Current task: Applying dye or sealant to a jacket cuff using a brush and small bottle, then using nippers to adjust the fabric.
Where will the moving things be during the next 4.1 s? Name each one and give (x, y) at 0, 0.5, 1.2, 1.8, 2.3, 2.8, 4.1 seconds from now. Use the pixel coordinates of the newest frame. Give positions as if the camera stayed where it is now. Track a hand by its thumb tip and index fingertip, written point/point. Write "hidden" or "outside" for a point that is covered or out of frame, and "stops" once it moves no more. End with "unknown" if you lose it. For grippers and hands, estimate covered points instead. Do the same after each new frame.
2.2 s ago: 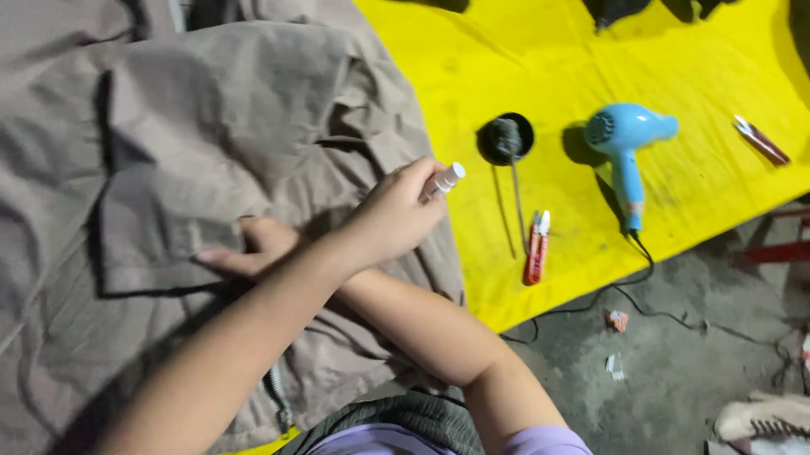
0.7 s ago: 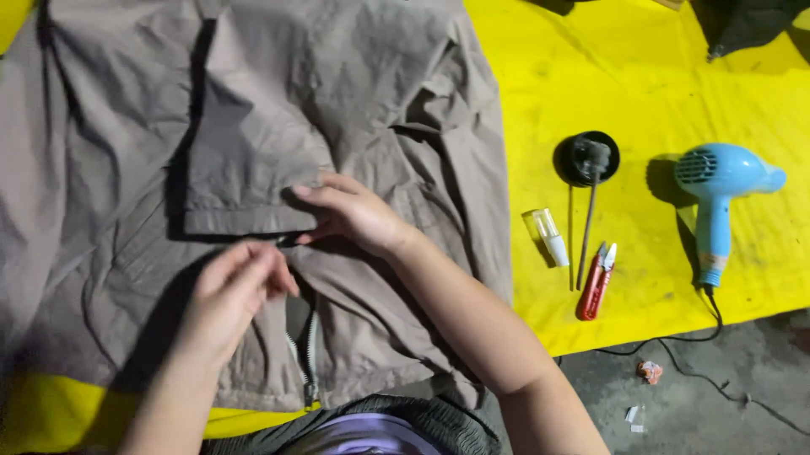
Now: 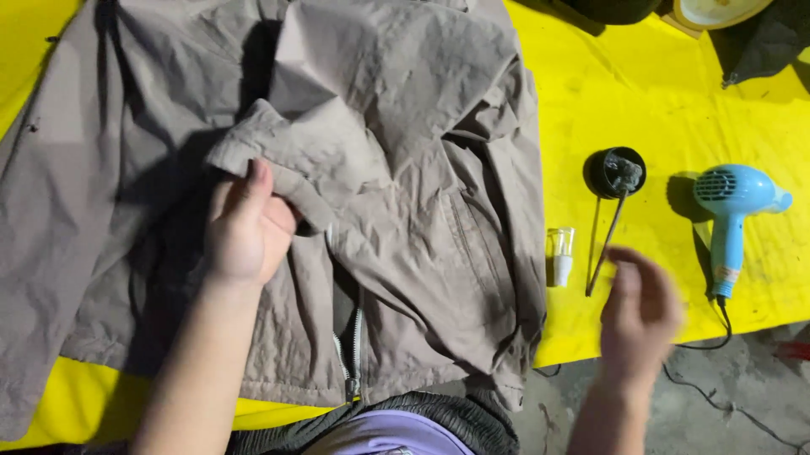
grey zip jacket: (310, 139) (290, 164) (285, 168) (283, 178) (289, 181) (292, 180) (308, 173)
red thread nippers: (626, 288) (620, 286) (594, 260) (393, 244) (386, 302) (386, 292) (421, 273)
left hand: (261, 161)/(292, 135) (214, 203)/(276, 157) (303, 254)/(279, 181) (302, 252)/(288, 179) (319, 262)/(311, 193) (324, 259)/(319, 188) (347, 254)/(325, 239)
right hand: (621, 266)/(614, 250) (615, 287)/(619, 285) (565, 261)/(587, 228) (344, 243)/(352, 219) (338, 281)/(337, 273) (350, 262)/(347, 261) (379, 256)/(381, 250)

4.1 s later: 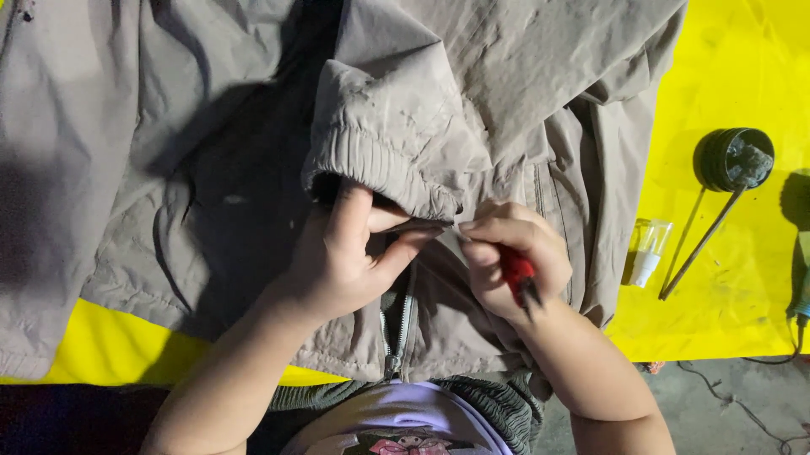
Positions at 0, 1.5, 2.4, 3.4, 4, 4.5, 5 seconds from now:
red thread nippers: (519, 274) (462, 263) (465, 260) (465, 246) (462, 245) (459, 242) (489, 232)
left hand: (420, 231)/(396, 210) (418, 262)/(373, 229) (424, 259)/(378, 217) (424, 247)/(377, 206) (422, 245)/(372, 187) (425, 248)/(380, 192) (397, 247)/(357, 164)
right hand: (470, 245)/(467, 235) (445, 286)/(462, 245) (453, 279)/(467, 250) (450, 268)/(466, 232) (439, 266)/(464, 228) (440, 262)/(463, 226) (466, 244)/(484, 220)

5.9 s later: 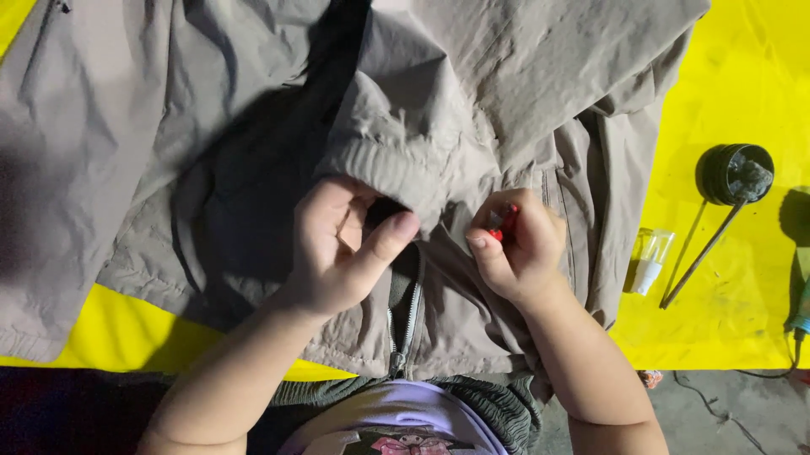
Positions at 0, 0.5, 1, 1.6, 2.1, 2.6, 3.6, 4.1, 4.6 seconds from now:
grey zip jacket: (399, 120) (400, 127) (408, 122) (397, 116) (398, 124) (413, 135) (425, 174) (409, 168) (393, 165)
red thread nippers: (502, 225) (500, 224) (491, 224) (489, 223) (485, 234) (480, 231) (594, 147) (576, 158) (565, 167)
left hand: (407, 223)/(397, 193) (429, 222)/(408, 208) (390, 223)/(388, 131) (246, 160)/(353, 150) (240, 146)/(393, 203) (337, 152)/(442, 153) (310, 169)/(303, 149) (406, 213)/(395, 179) (421, 226)/(404, 193)
right hand: (475, 233)/(486, 220) (474, 228)/(480, 221) (467, 231)/(478, 217) (460, 229)/(485, 213) (437, 243)/(473, 218) (439, 218)/(463, 192) (588, 145)/(568, 204) (548, 154)/(546, 147) (533, 152)/(528, 169)

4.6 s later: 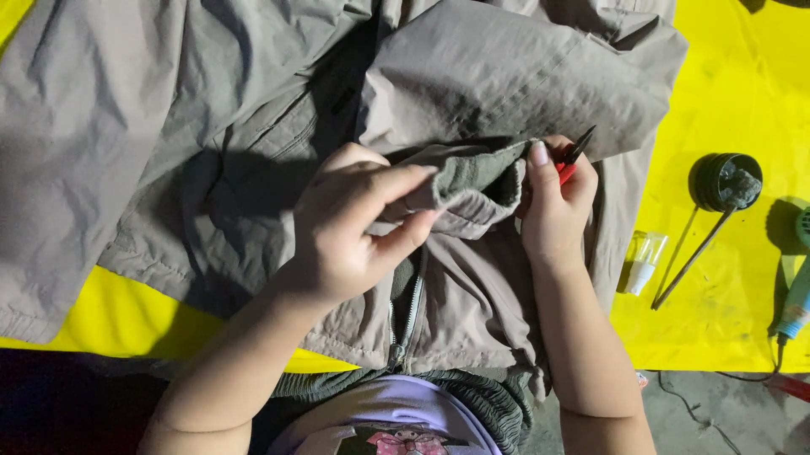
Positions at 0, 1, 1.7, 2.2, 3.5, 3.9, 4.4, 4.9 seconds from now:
grey zip jacket: (405, 152) (414, 147) (424, 159) (417, 158) (415, 163) (415, 166) (426, 160) (414, 166)
red thread nippers: (568, 162) (575, 192) (537, 195) (536, 198) (521, 222) (520, 234) stops
left hand: (435, 207)/(421, 173) (430, 268)/(442, 179) (389, 200)/(417, 191) (377, 225)/(421, 200) (377, 135)/(395, 131) (394, 144)/(397, 127) (457, 224)/(467, 215) (460, 236)/(465, 228)
right hand: (538, 147)/(532, 163) (545, 188)/(544, 164) (521, 218)/(504, 188) (510, 210)/(496, 194) (499, 242)/(498, 142) (493, 246)/(527, 139) (489, 245)/(531, 142) (489, 237)/(525, 143)

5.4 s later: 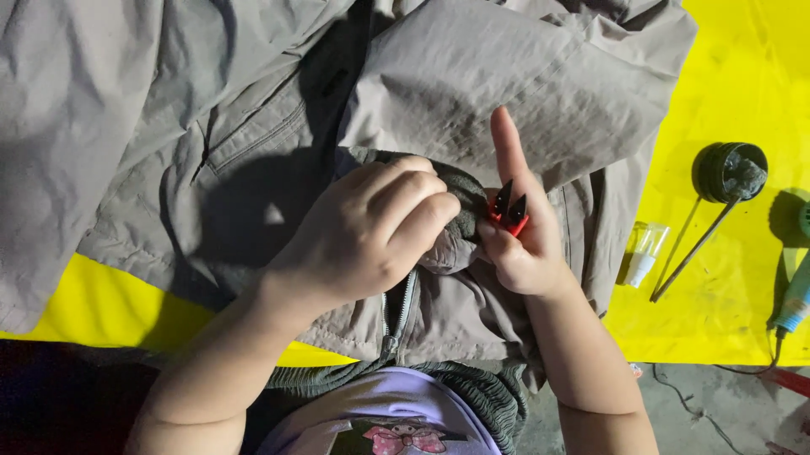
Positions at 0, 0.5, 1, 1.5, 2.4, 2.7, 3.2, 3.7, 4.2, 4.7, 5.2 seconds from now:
grey zip jacket: (405, 145) (410, 145) (406, 146) (404, 145) (402, 144) (396, 144) (395, 150) (394, 152) (391, 153) (407, 150) (456, 156)
red thread nippers: (509, 212) (507, 205) (504, 202) (494, 200) (491, 201) (503, 205) (478, 221) (477, 220) (477, 222) (522, 232) hidden
left hand: (449, 206)/(446, 206) (446, 204)/(448, 202) (444, 206)/(451, 199) (438, 201)/(442, 199) (431, 192)/(432, 194) (438, 195)/(434, 199) (440, 191)/(437, 200) (437, 188)/(433, 205) (440, 191)/(431, 208) (450, 197)/(438, 207) (439, 194)/(439, 193)
right hand: (485, 222)/(509, 124) (479, 218)/(494, 122) (480, 217)/(484, 128) (472, 215)/(475, 130) (472, 212)/(477, 118) (492, 219)/(490, 217) (474, 235)/(526, 239) (476, 239)/(528, 244) (474, 241)/(518, 247) (497, 251)/(537, 251) outside

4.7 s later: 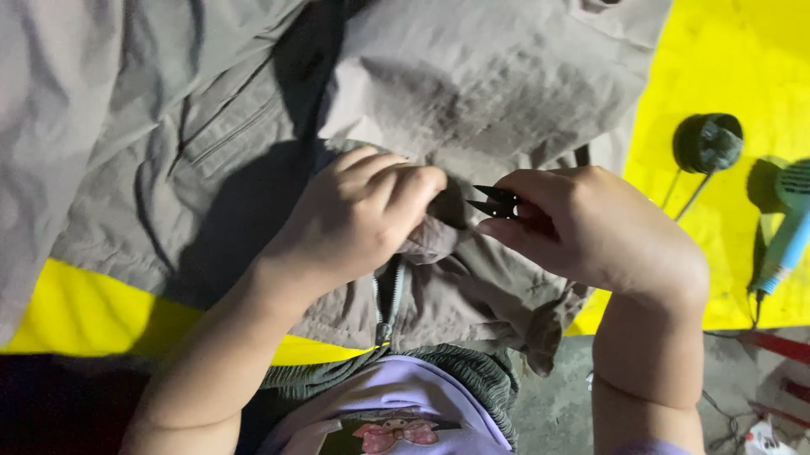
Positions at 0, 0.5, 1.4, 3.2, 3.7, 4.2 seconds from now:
grey zip jacket: (392, 133) (442, 136) (437, 130) (373, 99) (370, 105) (376, 107)
red thread nippers: (513, 207) hidden hidden (736, 231) stops
long stick brush with grey wad tip: (690, 202) (690, 202) (690, 202) outside (601, 166) (673, 172)
left hand: (439, 178)/(427, 189) (427, 175)/(428, 174) (354, 124)/(343, 96) (391, 141)/outside (359, 129)/(395, 64) (393, 152)/(424, 79)
right hand: (488, 230)/(527, 228) outside/(798, 168) (686, 235)/(714, 181) outside/(768, 208) (533, 164)/(502, 156) (580, 187)/(536, 185)

